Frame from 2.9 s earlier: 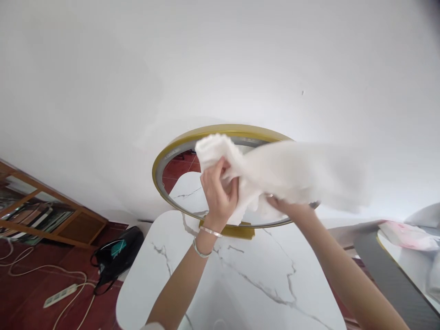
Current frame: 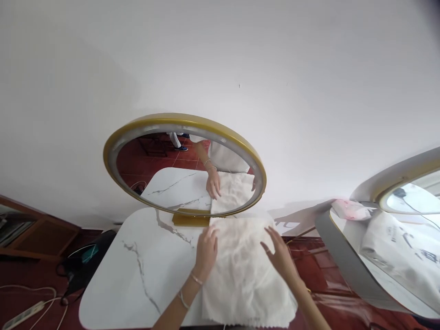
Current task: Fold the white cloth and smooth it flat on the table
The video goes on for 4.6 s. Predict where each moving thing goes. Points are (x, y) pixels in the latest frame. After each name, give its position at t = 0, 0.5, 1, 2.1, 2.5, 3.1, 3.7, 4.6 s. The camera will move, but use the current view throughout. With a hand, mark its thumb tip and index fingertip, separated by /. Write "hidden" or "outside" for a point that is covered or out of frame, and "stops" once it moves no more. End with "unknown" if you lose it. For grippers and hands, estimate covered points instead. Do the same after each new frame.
white cloth with zigzag edges: (245, 270) (243, 261) (246, 245) (255, 259) (258, 244) (253, 283) (220, 268) (158, 243)
left hand: (215, 235)/(221, 229) (229, 227)/(225, 215) (234, 215)/(230, 213) (251, 259)/(249, 238) (254, 245)/(254, 231) (228, 255)/(231, 254) (214, 237)/(206, 223) (159, 217)/(158, 208)
right hand: (263, 240)/(263, 227) (235, 235)/(236, 222) (239, 215)/(239, 211) (264, 254)/(264, 237) (267, 240)/(264, 226) (260, 263)/(268, 254) (218, 241)/(218, 227) (160, 222)/(165, 211)

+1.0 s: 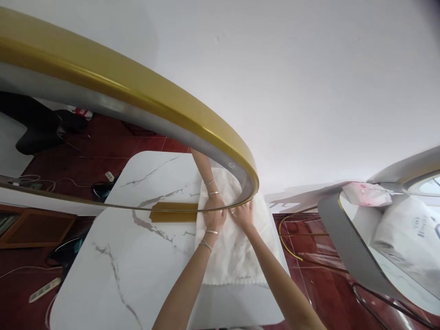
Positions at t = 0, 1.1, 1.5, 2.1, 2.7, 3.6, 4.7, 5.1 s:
white cloth with zigzag edges: (237, 240) (246, 258) (251, 240) (242, 286) (205, 272) (138, 243) (122, 258) (108, 296)
left hand: (224, 207)/(220, 203) (242, 257)/(240, 235) (245, 241)/(246, 226) (215, 255)/(218, 253) (200, 234)/(190, 220) (137, 214)/(135, 203) (119, 230)/(116, 218) (96, 272)/(91, 258)
right hand: (230, 207)/(231, 200) (257, 250)/(257, 232) (262, 235)/(258, 220) (252, 264)/(262, 251) (203, 240)/(203, 225) (138, 219)/(144, 206) (113, 261)/(119, 236) (89, 305)/(94, 275)

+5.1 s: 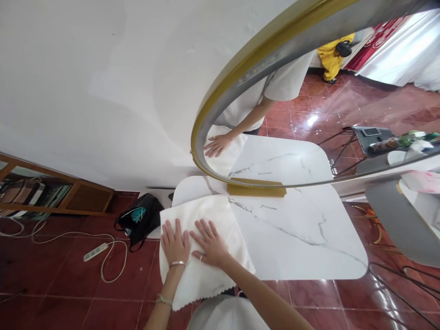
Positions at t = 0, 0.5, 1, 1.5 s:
white cloth with zigzag edges: (204, 249) (249, 249) (304, 245) (320, 240)
left hand: (185, 231)/(177, 220) (231, 227)/(225, 213) (286, 226)/(283, 210) (300, 225)/(296, 208)
right hand: (193, 255)/(190, 233) (239, 249)/(237, 229) (297, 240)/(300, 223) (324, 228)/(326, 215)

